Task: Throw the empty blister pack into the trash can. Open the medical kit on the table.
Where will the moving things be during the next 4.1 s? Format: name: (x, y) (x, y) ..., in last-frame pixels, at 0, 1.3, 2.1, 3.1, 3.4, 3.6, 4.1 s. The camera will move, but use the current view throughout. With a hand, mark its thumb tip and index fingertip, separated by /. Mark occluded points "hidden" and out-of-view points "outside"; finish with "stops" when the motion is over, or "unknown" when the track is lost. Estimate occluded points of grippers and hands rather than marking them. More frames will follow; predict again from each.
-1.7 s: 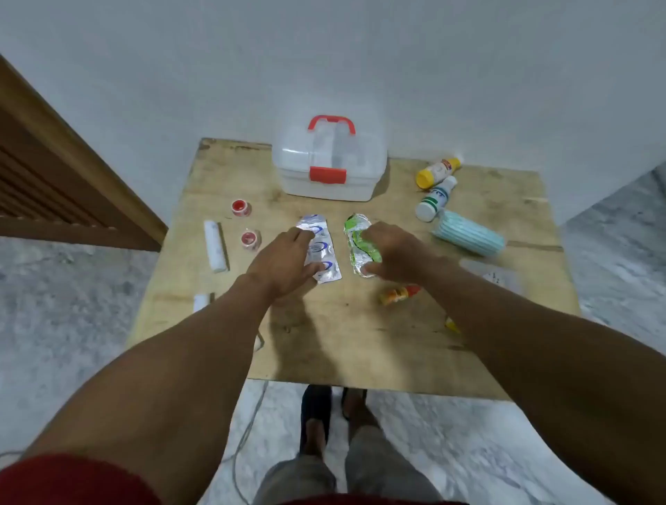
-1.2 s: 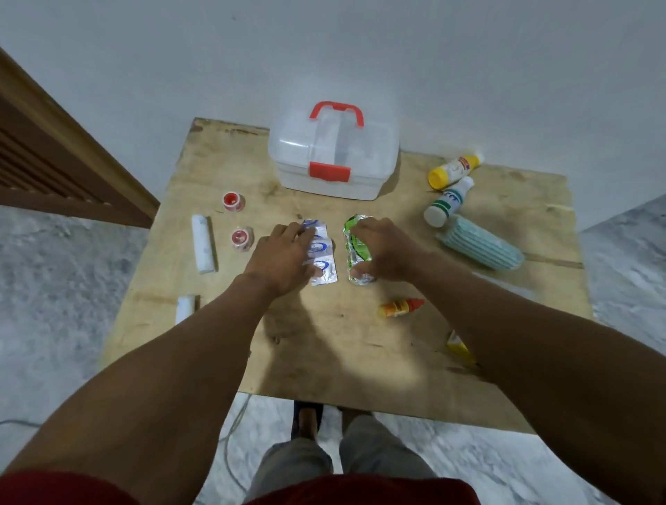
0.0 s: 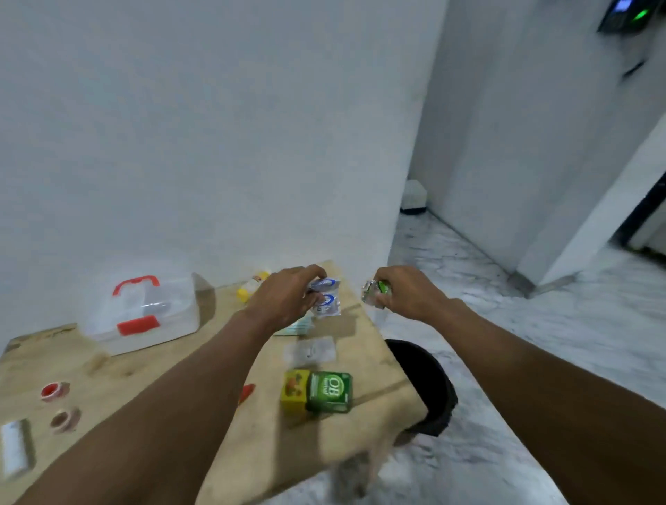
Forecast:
silver and blue blister pack: (325, 297) (416, 368) hidden hidden hidden hidden hidden
green and silver blister pack: (375, 292) (435, 362) hidden hidden hidden hidden hidden
left hand: (321, 293)/(323, 275) (409, 365)/(407, 360) (418, 365)/(405, 348) (475, 298)/(447, 266) (411, 378)/(369, 336) (322, 440)/(272, 394) outside/(35, 467)
right hand: (376, 294)/(379, 291) (438, 364)/(434, 360) (434, 365)/(430, 353) (491, 279)/(484, 255) (446, 336)/(435, 296) (369, 375)/(362, 329) (158, 439)/(181, 385)

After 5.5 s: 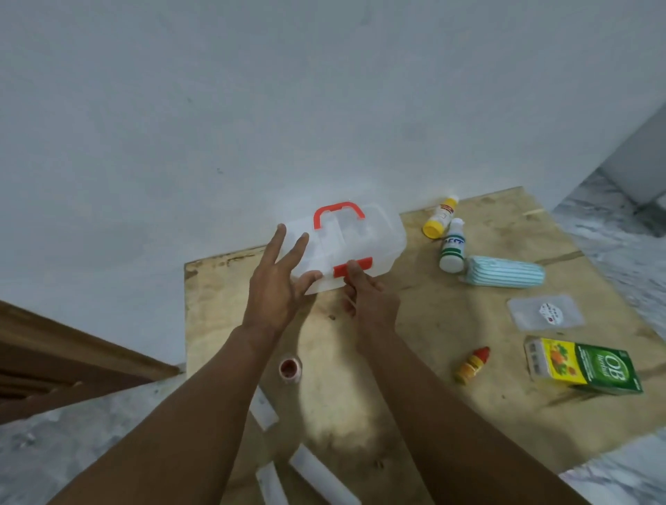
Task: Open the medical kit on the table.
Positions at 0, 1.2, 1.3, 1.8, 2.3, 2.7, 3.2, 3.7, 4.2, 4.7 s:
white plastic medical kit with red handle and latch: (343, 250) (352, 259) (343, 261) (338, 252) (345, 278) (354, 272) (353, 272) stops
left hand: (319, 271)/(306, 236) (328, 281)/(313, 244) (327, 287)/(291, 245) (333, 285)/(288, 248) (343, 322)/(300, 287) (350, 308)/(302, 274) (355, 310)/(302, 277) (345, 309)/(289, 279) (345, 311)/(295, 278) (346, 312)/(289, 282)
right hand: (349, 264)/(345, 278) (369, 271)/(381, 250) (365, 270)/(370, 251) (365, 257)/(368, 246) (376, 281)/(380, 270) (370, 198)/(377, 193) (375, 157)/(357, 143) (364, 162)/(355, 159) (372, 187)/(357, 158) (482, 333)/(479, 301)

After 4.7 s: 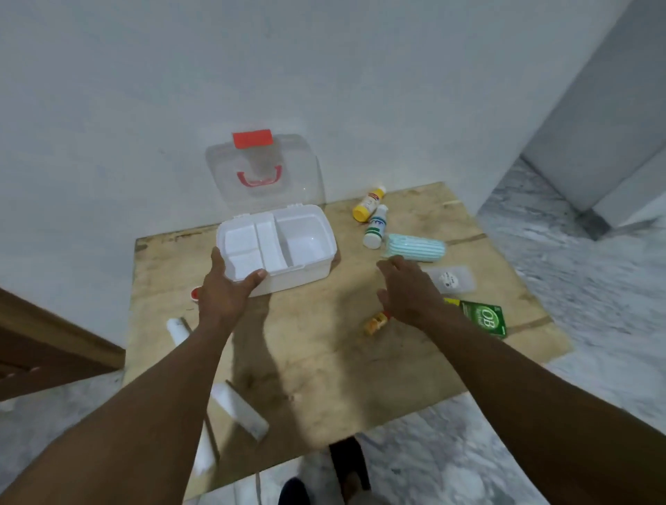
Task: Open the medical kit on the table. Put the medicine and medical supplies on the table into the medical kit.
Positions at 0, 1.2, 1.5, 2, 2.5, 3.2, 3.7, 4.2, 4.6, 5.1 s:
green and yellow medicine box: (476, 315) (448, 306) (417, 268) (328, 213) (298, 227) (285, 235) (285, 237) (289, 247) stops
left hand: (264, 268)/(219, 245) (263, 269)/(215, 248) (262, 269)/(216, 247) (269, 270)/(222, 247) (267, 269)/(229, 244) (258, 270)/(223, 227) (265, 265)/(228, 228) (274, 270)/(235, 237) (263, 273)/(226, 241) (262, 270)/(227, 242)
right hand: (379, 289)/(382, 265) (449, 319)/(454, 289) (405, 290)/(416, 244) (342, 230)/(339, 191) (310, 234)/(308, 210) (285, 251)/(299, 225) (294, 247)/(297, 236) (371, 242)/(367, 235) (448, 295)/(438, 264) (453, 300)/(447, 275)

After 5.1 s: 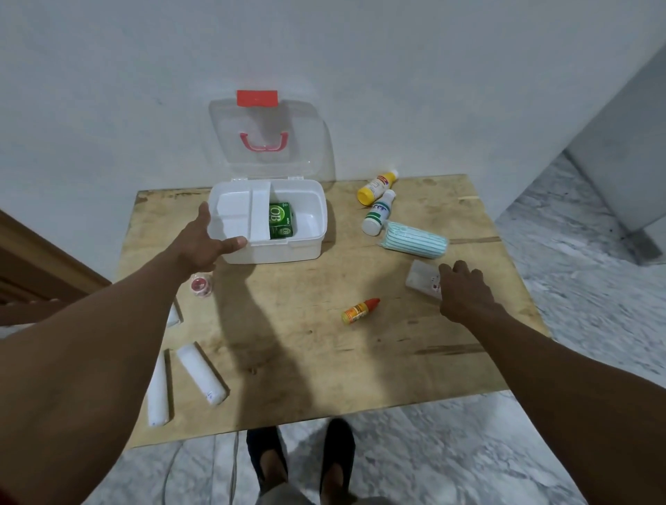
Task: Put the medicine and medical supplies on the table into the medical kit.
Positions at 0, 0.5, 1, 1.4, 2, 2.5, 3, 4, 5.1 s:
flat clear plastic case with round label: (428, 279) (405, 258) (310, 195) (282, 208) stops
light blue striped face mask bundle: (415, 239) (415, 239) (415, 239) (415, 239) (415, 239) (397, 232) (404, 242) (286, 226) (282, 234)
left hand: (245, 239)/(216, 205) (247, 239)/(213, 204) (248, 233)/(211, 201) (244, 239)/(210, 199) (246, 233)/(209, 196) (250, 231)/(223, 196) (252, 232)/(224, 199) (243, 235)/(199, 200) (245, 237)/(200, 196)
right hand: (445, 303)/(444, 275) (412, 284)/(417, 248) (332, 203)/(332, 182) (295, 214)/(295, 191) (275, 214)/(277, 189) (386, 237)/(408, 219) (406, 255)/(409, 236) (292, 232)/(297, 213) (281, 236)/(291, 222)

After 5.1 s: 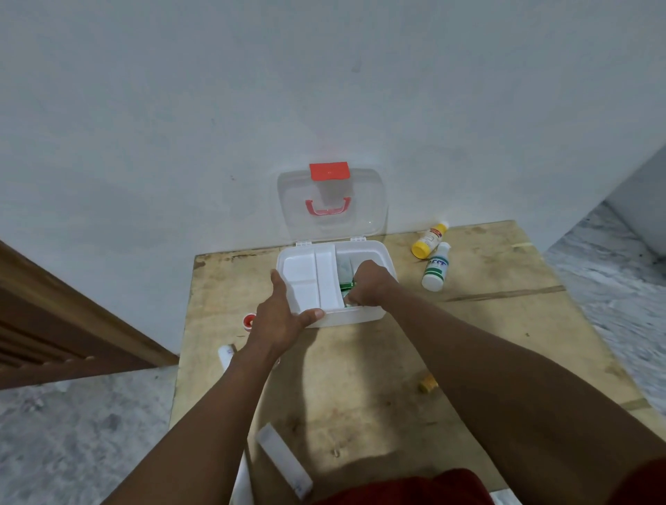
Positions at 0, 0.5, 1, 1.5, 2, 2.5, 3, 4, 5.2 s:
white bottle with green label: (437, 267) (435, 272) (433, 277) (434, 282) (432, 255) (376, 245) (362, 254) (367, 264) (365, 263)
left hand: (322, 307)/(272, 265) (327, 307)/(278, 267) (329, 306)/(283, 267) (327, 306)/(289, 265) (328, 310)/(282, 269) (328, 309)/(281, 269) (329, 307)/(289, 260) (329, 310)/(288, 263) (333, 301)/(295, 256)
right hand: (349, 299)/(356, 283) (415, 261)/(423, 256) (438, 254)/(448, 247) (435, 259)/(454, 247) (425, 251)/(444, 217) (363, 252)/(383, 216) (355, 259)/(366, 230) (377, 276)/(380, 248) (434, 230)/(445, 227)

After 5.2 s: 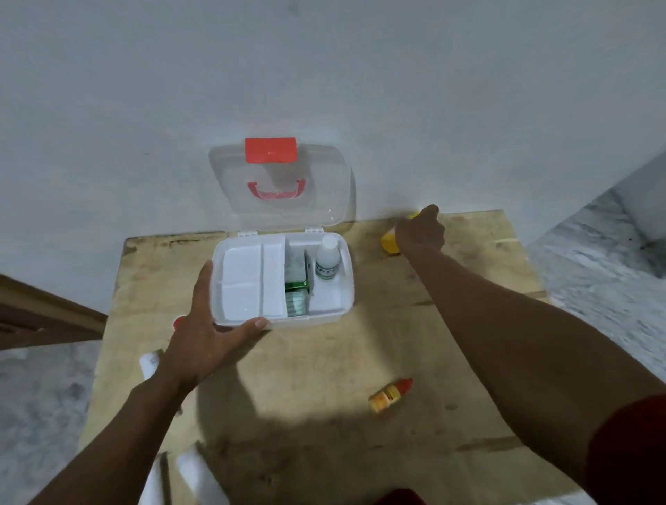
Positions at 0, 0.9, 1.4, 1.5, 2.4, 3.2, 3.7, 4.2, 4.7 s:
white plastic medical kit with red handle and latch: (282, 276) (278, 285) (272, 283) (272, 282) (274, 282) stops
yellow bottle with white cap: (399, 236) (368, 250) (321, 283) (324, 280) (326, 283) (325, 284) (325, 289) stops
small orange bottle with red pointed cap: (390, 395) (390, 395) (390, 395) (390, 395) (390, 395) (390, 395) (390, 395) (380, 401) (349, 322)
left hand: (265, 321)/(226, 257) (261, 321)/(212, 263) (262, 323)/(212, 262) (263, 324)/(212, 260) (263, 320)/(216, 261) (264, 322)/(217, 262) (259, 322)/(213, 265) stops
right hand: (407, 223)/(421, 219) (360, 252)/(396, 213) (316, 292)/(329, 257) (319, 291)/(332, 259) (344, 289)/(339, 268) (340, 290)/(337, 261) (374, 324)/(382, 307) (383, 387)/(410, 374) (348, 322)/(362, 299)

